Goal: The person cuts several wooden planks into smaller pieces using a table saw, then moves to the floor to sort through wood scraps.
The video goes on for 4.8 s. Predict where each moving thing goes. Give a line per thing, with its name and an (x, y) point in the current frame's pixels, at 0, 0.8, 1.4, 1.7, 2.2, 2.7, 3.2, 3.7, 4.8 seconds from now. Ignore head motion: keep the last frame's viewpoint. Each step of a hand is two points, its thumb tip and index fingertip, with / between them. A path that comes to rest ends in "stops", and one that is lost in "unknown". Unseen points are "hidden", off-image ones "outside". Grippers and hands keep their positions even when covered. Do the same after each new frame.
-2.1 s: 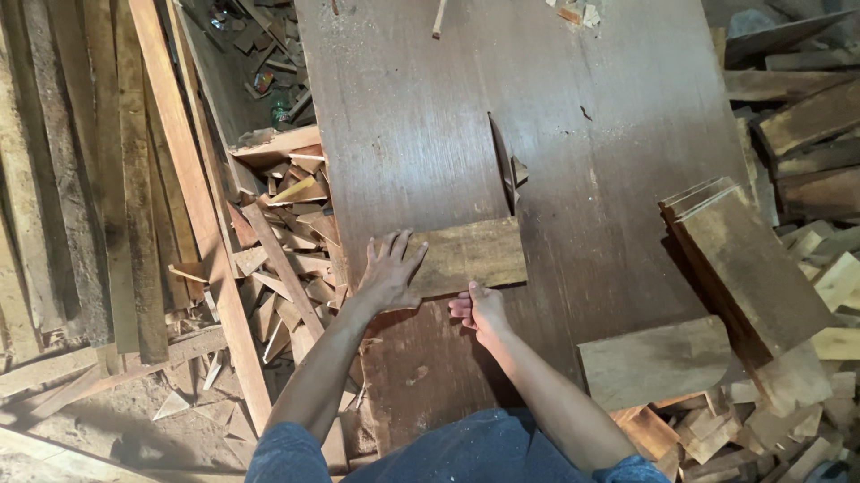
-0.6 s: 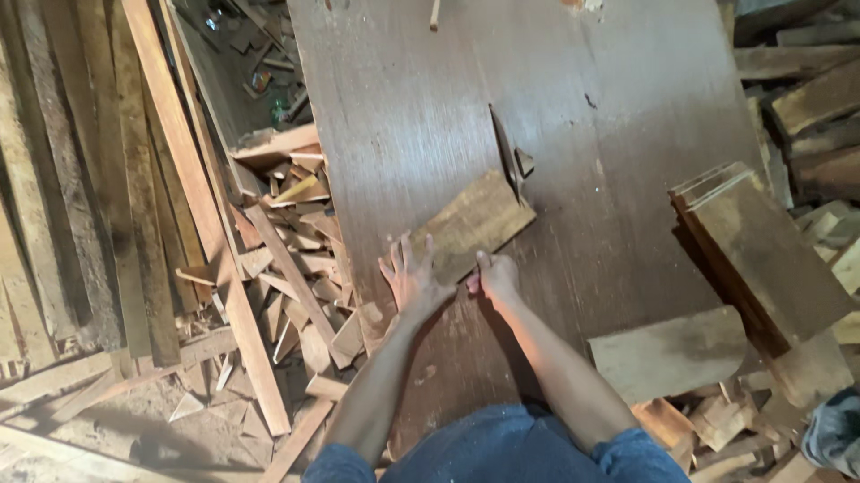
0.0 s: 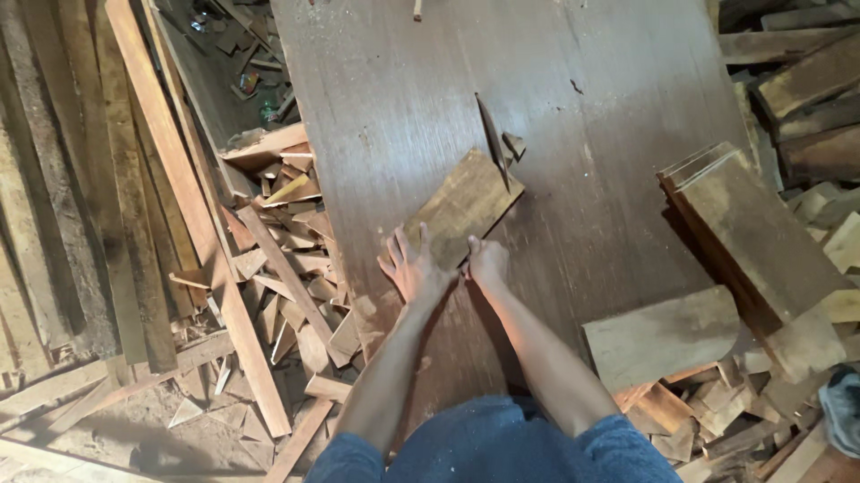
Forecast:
short yellowish-brown wooden plank: (457, 215) (469, 236) (481, 224) (476, 252) (620, 320) (660, 351) (646, 338) stops
short brown wooden plank: (762, 239) (762, 239) (762, 239) (762, 239) (762, 239) (757, 248) (505, 351) (452, 260) (454, 244)
left hand: (459, 273)/(423, 224) (486, 290)/(441, 259) (497, 279)/(461, 251) (496, 293)/(462, 271) (566, 350)/(556, 316) (592, 378)/(582, 313) (471, 379)/(462, 309) (431, 312)/(416, 247) (419, 294)/(419, 231)
right hand: (470, 236)/(468, 261) (490, 256)/(495, 269) (502, 235)/(509, 244) (506, 250)/(517, 256) (588, 359)/(605, 355) (697, 273)/(760, 218) (519, 346)/(497, 309) (472, 270)/(462, 286) (477, 268)/(465, 280)

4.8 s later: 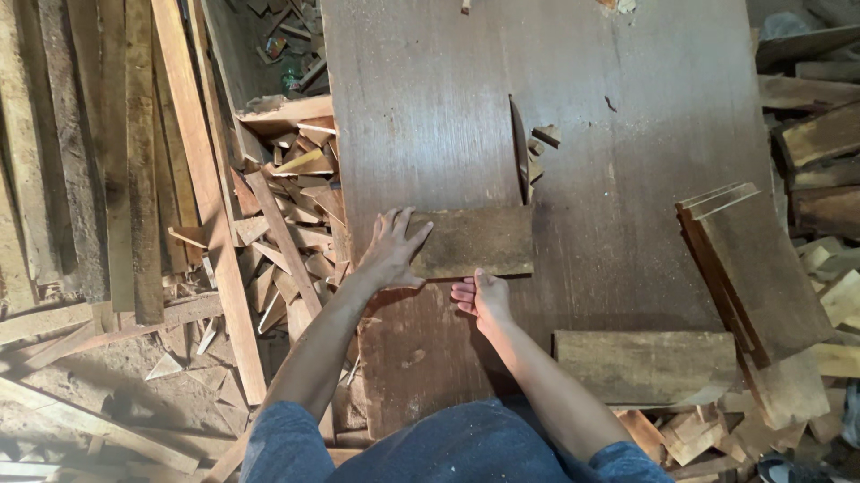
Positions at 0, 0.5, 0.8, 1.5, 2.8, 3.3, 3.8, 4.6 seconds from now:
short brown wooden plank: (465, 243) (465, 229) (464, 209) (481, 229) (488, 253) (494, 233) (512, 319) (612, 371)
short dark brown wooden plank: (763, 275) (763, 275) (763, 275) (763, 275) (763, 275) (763, 275) (763, 275) (732, 281)
left hand: (419, 287)/(430, 224) (423, 274)/(430, 210) (429, 259)/(428, 197) (479, 291)/(441, 240) (470, 332)/(461, 279) (487, 304)/(473, 257) (469, 342)/(462, 311) (582, 340)/(556, 318)
right hand: (480, 270)/(466, 280) (483, 254)/(469, 266) (484, 232)/(473, 245) (485, 265)/(478, 287) (489, 330)/(504, 298) (514, 301)/(518, 266) (509, 366)/(518, 358) (693, 301)/(750, 264)

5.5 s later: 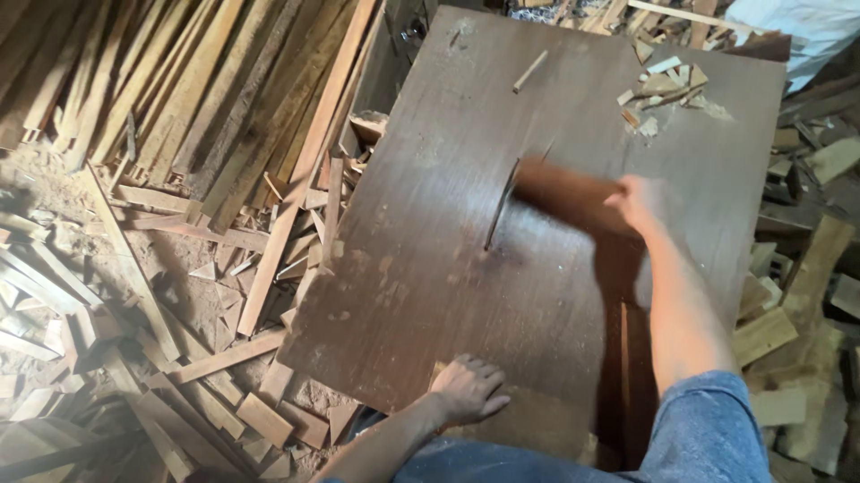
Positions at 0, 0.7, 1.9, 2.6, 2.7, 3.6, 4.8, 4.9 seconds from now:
short dark brown wooden plank: (578, 201) (468, 384) (439, 284) (450, 275) (452, 271) (466, 277) (455, 293) (454, 294)
left hand: (506, 401)/(495, 384) (422, 343)/(425, 345) (394, 306)/(426, 254) (402, 295)/(435, 245) (406, 293)/(435, 242) (434, 315)/(432, 258) (392, 343)/(420, 297) (397, 340)/(422, 289)
right hand: (606, 199)/(618, 187) (508, 377)/(522, 356) (462, 322)/(443, 325) (470, 313)/(453, 318) (474, 307)/(457, 312) (464, 309)/(450, 323) (404, 353)/(442, 333) (405, 356)/(439, 333)

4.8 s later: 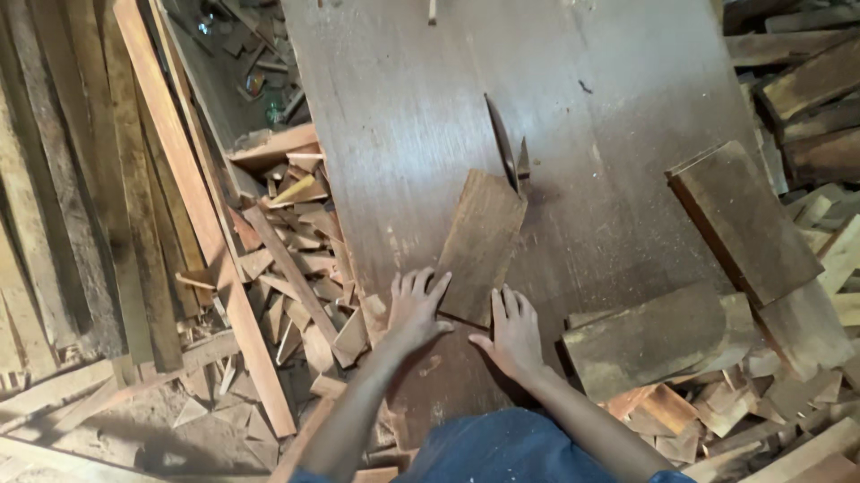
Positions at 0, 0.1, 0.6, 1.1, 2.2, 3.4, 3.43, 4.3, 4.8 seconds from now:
short dark brown wooden plank: (480, 248) (478, 250) (476, 241) (488, 235) (648, 348) (628, 357) stops
short dark brown wooden plank: (747, 223) (747, 223) (747, 223) (747, 223) (710, 216) (441, 263) (443, 263) (453, 249) (452, 230)
left hand: (452, 333)/(447, 274) (454, 327)/(446, 266) (470, 318)/(455, 260) (503, 304)/(471, 252) (585, 333)/(561, 311) (420, 317)/(403, 246) (421, 315)/(406, 244) (418, 299)/(417, 229) (425, 284)/(412, 218)
right hand: (475, 334)/(499, 292) (476, 336)/(496, 294) (497, 309)/(505, 273) (522, 297)/(526, 256) (671, 254)/(728, 206) (473, 272)/(463, 287) (476, 272)/(466, 286) (484, 269)/(470, 281) (484, 247)/(473, 259)

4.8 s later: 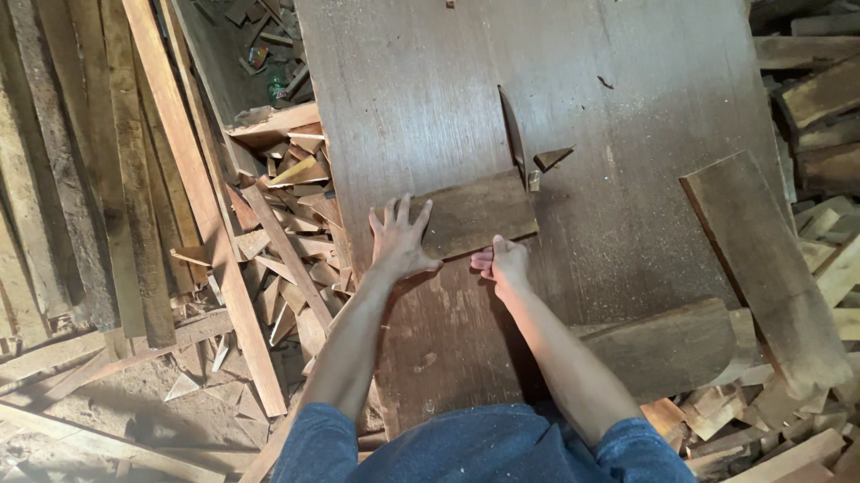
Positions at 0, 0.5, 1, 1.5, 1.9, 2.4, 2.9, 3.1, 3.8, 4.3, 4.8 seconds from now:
short dark brown wooden plank: (470, 217) (472, 215) (464, 203) (476, 224) (481, 248) (491, 244) (486, 232) (489, 253) (586, 197) (591, 119) (659, 144)
left hand: (437, 270)/(429, 202) (465, 271)/(431, 214) (467, 247)/(424, 201) (491, 272)/(444, 232) (457, 320)/(444, 264) (481, 312)/(463, 265) (491, 301)/(465, 260) (501, 319)/(467, 276) (517, 334)/(486, 315) (521, 330)/(496, 314) (530, 327)/(514, 308)
right hand: (498, 237)/(486, 249) (474, 245)/(469, 263) (470, 229)/(464, 247) (494, 247)/(499, 257) (480, 331)/(498, 289) (513, 312)/(519, 276) (526, 294)/(523, 259) (522, 272)/(536, 253) (605, 199)/(596, 175) (612, 124)/(611, 98) (656, 159)/(649, 154)

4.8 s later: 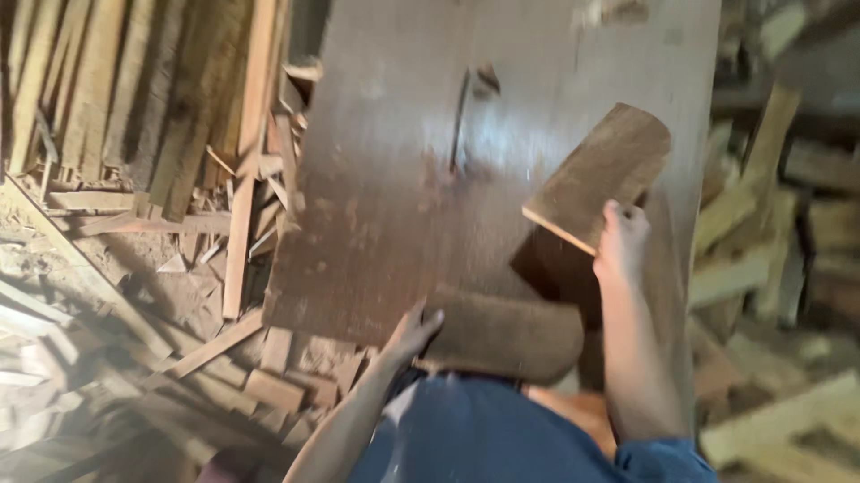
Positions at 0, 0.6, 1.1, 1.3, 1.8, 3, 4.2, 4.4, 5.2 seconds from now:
short dark brown wooden plank: (598, 177) (519, 344) (508, 353) (520, 363) (494, 364) (459, 472) hidden hidden hidden
left hand: (443, 314)/(442, 295) (438, 303)/(456, 307) (453, 328)/(452, 314) (468, 332)/(469, 318) (438, 362)/(438, 350) (468, 441)/(466, 426) (441, 448)/(442, 437) (425, 434)/(429, 424) (431, 453)/(431, 433)
right hand: (610, 200)/(611, 197) (622, 383)/(634, 375) (560, 353)/(599, 339) (576, 379)/(616, 363) (547, 364)/(585, 351) outside outside outside outside

